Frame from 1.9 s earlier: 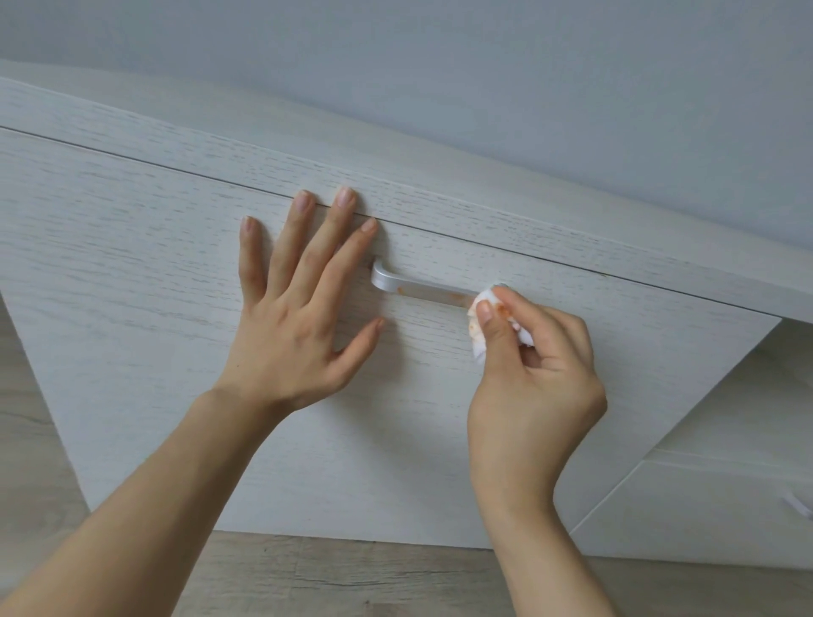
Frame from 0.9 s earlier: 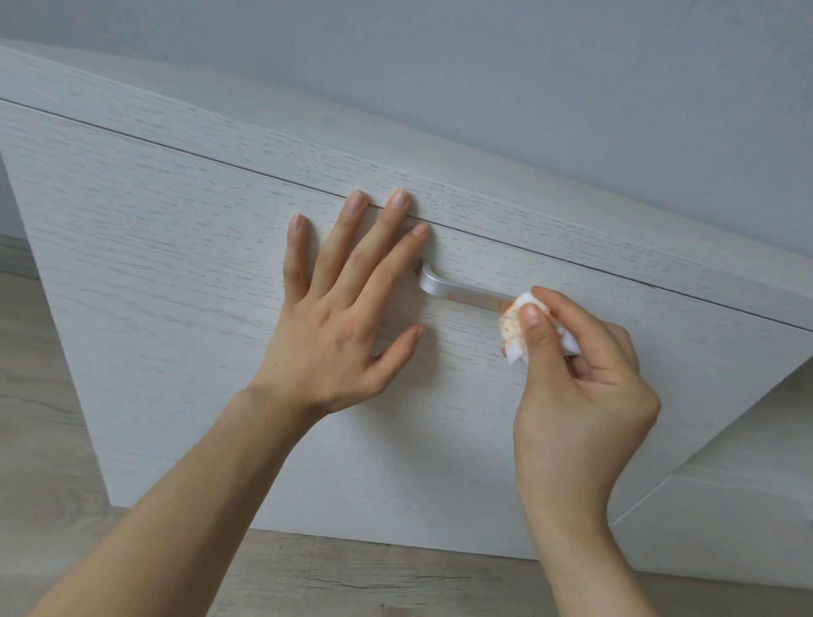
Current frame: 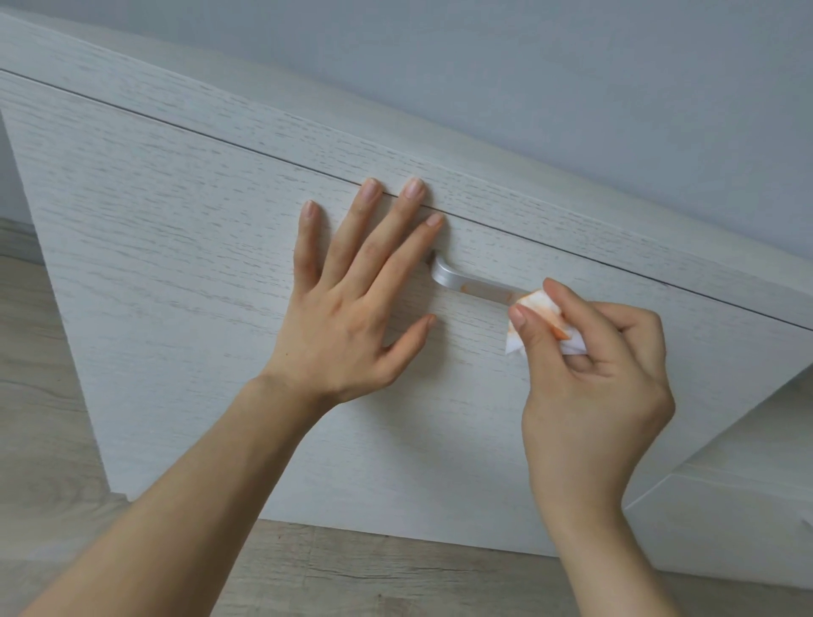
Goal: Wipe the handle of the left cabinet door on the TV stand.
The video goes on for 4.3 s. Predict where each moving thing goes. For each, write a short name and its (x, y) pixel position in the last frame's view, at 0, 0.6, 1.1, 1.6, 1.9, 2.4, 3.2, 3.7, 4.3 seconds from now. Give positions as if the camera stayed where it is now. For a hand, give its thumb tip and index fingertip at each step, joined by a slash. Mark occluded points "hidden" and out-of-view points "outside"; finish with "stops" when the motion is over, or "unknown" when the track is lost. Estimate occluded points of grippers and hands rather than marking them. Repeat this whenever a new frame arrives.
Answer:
stained white wet wipe: (541, 322) (543, 320) (533, 319) (518, 317) (520, 316) (485, 314) (474, 310) (495, 309) (478, 304)
left hand: (431, 293)/(424, 200) (434, 293)/(422, 200) (434, 293)/(423, 201) (431, 295)/(423, 201) (410, 291)/(422, 203) (403, 287)/(417, 202) (401, 286)/(414, 201) (399, 284)/(417, 201) (395, 283)/(415, 203)
right hand: (526, 303)/(559, 272) (531, 310)/(566, 274) (521, 302)/(545, 271) (510, 305)/(525, 278) (512, 302)/(528, 273) (480, 301)/(489, 275) (488, 303)/(495, 276) (497, 299)/(510, 269) (481, 289)/(490, 262)

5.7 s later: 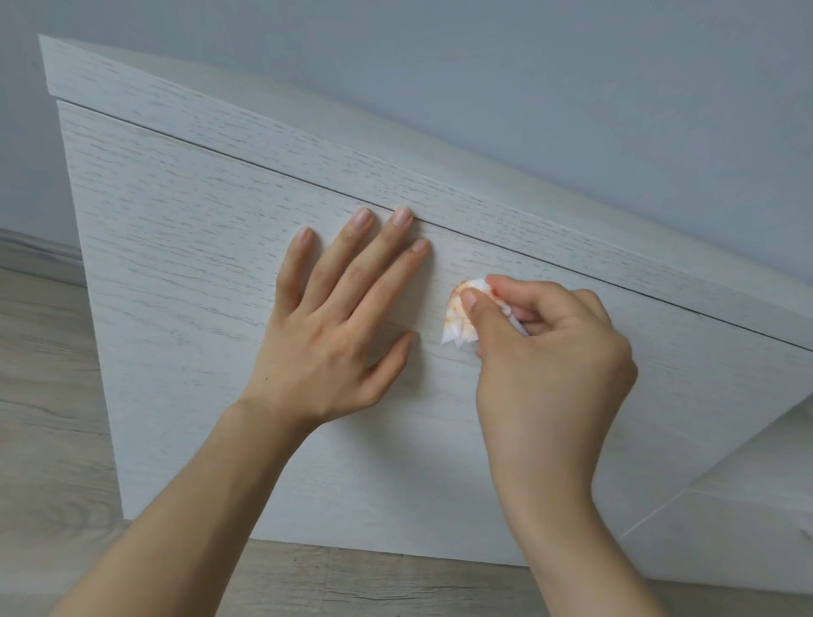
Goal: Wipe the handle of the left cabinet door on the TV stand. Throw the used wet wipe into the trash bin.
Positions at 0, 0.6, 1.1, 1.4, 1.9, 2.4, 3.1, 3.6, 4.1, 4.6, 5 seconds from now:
stained white wet wipe: (473, 310) (485, 314) (629, 368) (633, 348) (664, 221) hidden hidden hidden hidden hidden outside
left hand: (408, 312)/(408, 223) (401, 317)/(410, 227) (423, 335)/(450, 248) (427, 341)/(459, 254) (458, 272)/(490, 180) unknown
right hand: (467, 285)/(477, 273) (485, 292)/(495, 290) (638, 343)/(657, 341) (633, 320)/(663, 317) (643, 210)/(673, 180) unknown

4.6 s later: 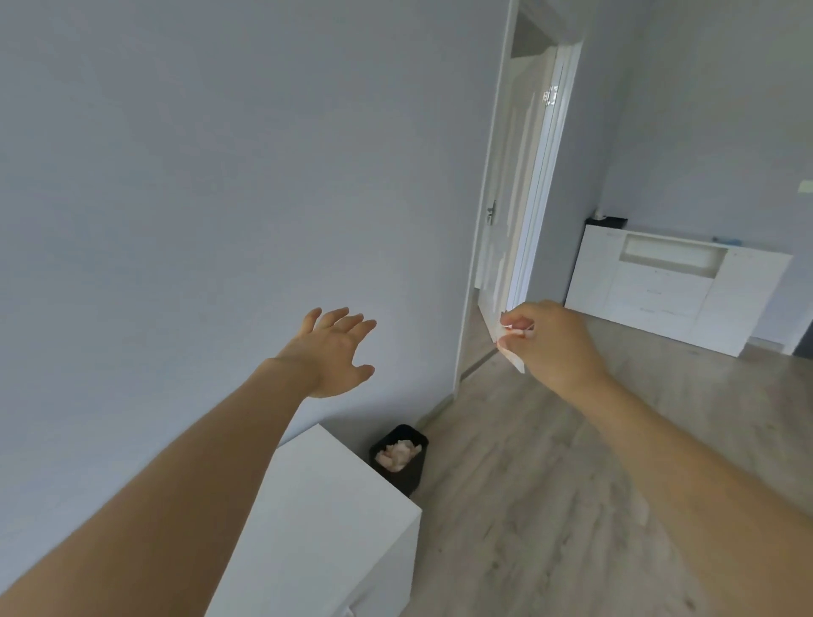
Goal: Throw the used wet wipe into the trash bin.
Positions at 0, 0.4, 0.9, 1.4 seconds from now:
stained white wet wipe: (512, 346) (536, 295) (460, 317) (431, 360)
left hand: (374, 361)/(374, 313) (448, 325)/(441, 296) (426, 341)/(420, 320) (403, 386)/(394, 373)
right hand: (509, 334)/(500, 322) (535, 290)/(528, 287) (456, 313)/(454, 314) (430, 355)/(426, 357)

